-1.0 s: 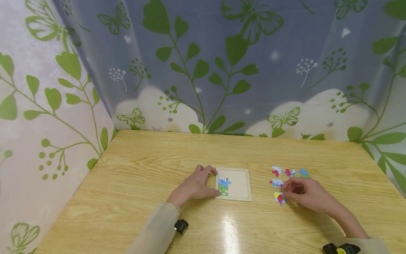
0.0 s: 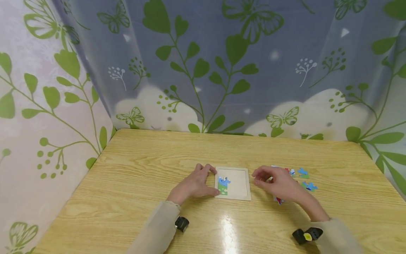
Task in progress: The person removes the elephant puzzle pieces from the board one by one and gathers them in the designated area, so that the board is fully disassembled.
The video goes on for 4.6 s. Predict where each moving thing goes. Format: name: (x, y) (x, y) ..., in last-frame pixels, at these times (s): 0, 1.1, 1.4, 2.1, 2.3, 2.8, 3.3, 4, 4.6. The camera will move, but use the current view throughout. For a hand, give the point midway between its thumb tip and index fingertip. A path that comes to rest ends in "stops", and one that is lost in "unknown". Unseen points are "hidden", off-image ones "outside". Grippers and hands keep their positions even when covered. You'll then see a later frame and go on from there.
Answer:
right hand: (251, 177) (229, 175) stops

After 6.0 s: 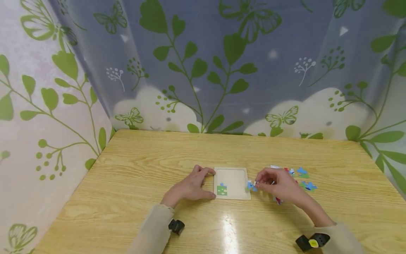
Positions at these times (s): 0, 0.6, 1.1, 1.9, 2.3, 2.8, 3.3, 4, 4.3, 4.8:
blue puzzle piece: (252, 186) (267, 189) (281, 194) (295, 199) stops
right hand: (255, 181) (269, 184) (282, 187) (295, 192) (297, 192) (297, 192) (290, 186) (272, 182) (266, 181) (255, 179)

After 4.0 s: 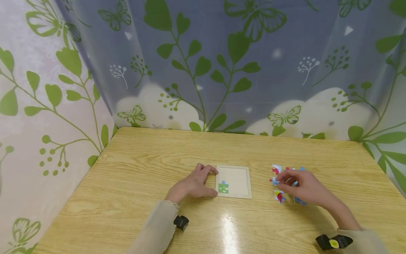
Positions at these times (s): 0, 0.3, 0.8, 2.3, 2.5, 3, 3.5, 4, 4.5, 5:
green puzzle piece: (223, 188) (223, 188) (223, 188) (223, 188) (223, 188) (223, 188) (223, 187) (223, 187) (224, 186) (234, 185)
right hand: (274, 182) (268, 180) (257, 178) (231, 179) (230, 179) (225, 180) (224, 182) (224, 180) (225, 179) (235, 177)

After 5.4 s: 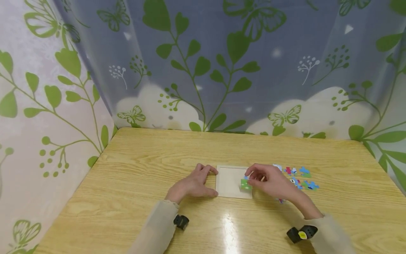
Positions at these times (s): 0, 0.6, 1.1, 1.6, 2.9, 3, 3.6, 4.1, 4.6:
green puzzle piece: (246, 185) (259, 185) (267, 187) (274, 187) (301, 190) (304, 190) (317, 197) stops
right hand: (245, 176) (258, 177) (266, 179) (273, 179) (298, 181) (301, 181) (313, 186) (310, 190) (310, 190)

